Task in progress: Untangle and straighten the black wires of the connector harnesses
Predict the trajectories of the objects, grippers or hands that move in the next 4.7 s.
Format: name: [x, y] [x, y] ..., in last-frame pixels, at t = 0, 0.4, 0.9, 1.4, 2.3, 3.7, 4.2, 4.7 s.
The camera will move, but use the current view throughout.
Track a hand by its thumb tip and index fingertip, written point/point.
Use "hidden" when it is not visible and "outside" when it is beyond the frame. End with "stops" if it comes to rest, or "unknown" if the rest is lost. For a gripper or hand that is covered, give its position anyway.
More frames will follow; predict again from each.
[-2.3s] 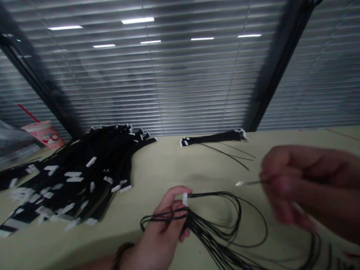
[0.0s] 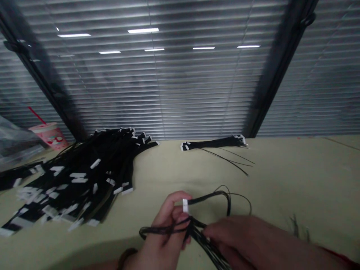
black wire harness with white connector: [191, 223] [194, 229] [188, 216] [192, 226] [198, 237] [190, 215] stops
right hand: [226, 242]/[211, 254] [213, 235]/[210, 251] unknown

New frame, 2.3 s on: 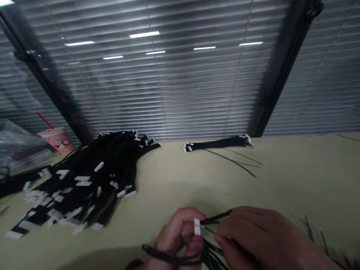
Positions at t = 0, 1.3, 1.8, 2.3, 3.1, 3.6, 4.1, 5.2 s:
black wire harness with white connector: [204, 245] [195, 220] [195, 219] [194, 219] [202, 230] [195, 219] [196, 228] [202, 241]
right hand: [225, 235]/[226, 252] [240, 247]/[228, 257] [230, 239]/[225, 255] [222, 242]/[217, 257] [217, 237]/[214, 249] [312, 147]/[269, 166] [252, 193]/[242, 202] [229, 232]/[231, 249]

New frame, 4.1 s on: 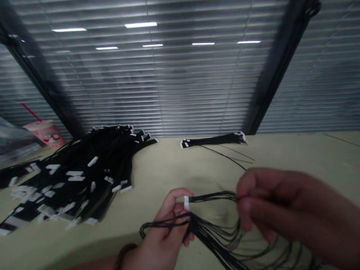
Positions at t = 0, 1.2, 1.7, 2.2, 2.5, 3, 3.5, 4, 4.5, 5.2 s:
black wire harness with white connector: [192, 220] [197, 232] [196, 226] [190, 217] [191, 221] [197, 226] [200, 229] [195, 221] [195, 221] [196, 231]
left hand: [194, 212]/[193, 202] [193, 225]/[198, 213] [195, 216]/[196, 208] [185, 207]/[186, 198] [185, 208]/[189, 201] [194, 214]/[196, 206] [199, 218]/[200, 209] [196, 213]/[196, 206] [195, 212]/[195, 204] [192, 223]/[195, 210]
right hand: [246, 186]/[236, 195] [223, 223]/[224, 239] [226, 215]/[222, 225] [219, 227]/[211, 247] [217, 225]/[207, 240] [207, 233]/[202, 248] [214, 235]/[215, 252] [254, 220]/[259, 240] [256, 165]/[254, 177] [225, 224]/[226, 236]

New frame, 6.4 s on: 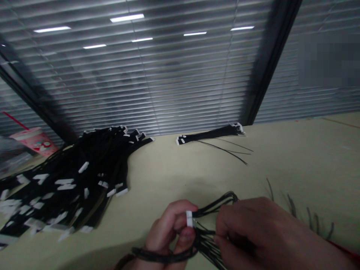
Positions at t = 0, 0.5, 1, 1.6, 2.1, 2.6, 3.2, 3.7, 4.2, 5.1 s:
black wire harness with white connector: [197, 237] [199, 240] [202, 240] [180, 206] [181, 214] [180, 211] [181, 213] [182, 213] [184, 223] [195, 241]
left hand: [191, 225]/[194, 214] [190, 230]/[198, 216] [195, 226]/[202, 227] [182, 198]/[178, 188] [177, 205]/[178, 193] [178, 204]/[175, 193] [178, 203]/[179, 193] [182, 201]/[181, 191] [181, 212]/[183, 200] [188, 229]/[194, 214]
right hand: [229, 234]/[226, 249] [228, 234]/[228, 251] [211, 223]/[207, 232] [237, 235]/[226, 241] [230, 223]/[231, 241] [233, 231]/[227, 243] [228, 209]/[216, 224] unknown

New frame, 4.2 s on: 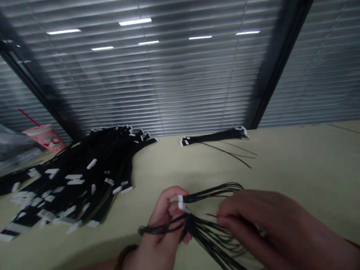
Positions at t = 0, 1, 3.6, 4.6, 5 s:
black wire harness with white connector: [189, 221] [200, 239] [191, 219] [192, 219] [198, 231]
left hand: [186, 211]/[188, 199] [194, 227]/[199, 213] [186, 208]/[186, 195] [188, 209]/[191, 198] [190, 220]/[195, 206]
right hand: [226, 215]/[226, 230] [232, 234]/[220, 250] [213, 224]/[216, 246] [266, 157]/[259, 174] [223, 215]/[224, 230]

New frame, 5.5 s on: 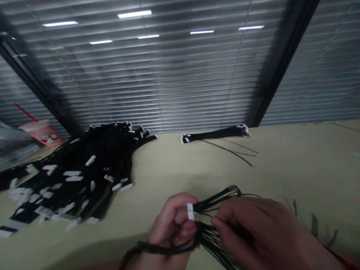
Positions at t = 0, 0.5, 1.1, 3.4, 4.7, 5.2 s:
black wire harness with white connector: [199, 229] [199, 229] [195, 216] [192, 215] [200, 239] [192, 214]
left hand: [192, 220]/[197, 205] [191, 221]/[196, 205] [192, 207]/[195, 198] [189, 205]/[189, 193] [191, 229]/[197, 209] [190, 205]/[189, 194]
right hand: [225, 215]/[224, 231] [221, 223]/[228, 240] [227, 206]/[223, 213] [257, 172]/[264, 194] [233, 229]/[217, 237] [249, 209]/[239, 211]

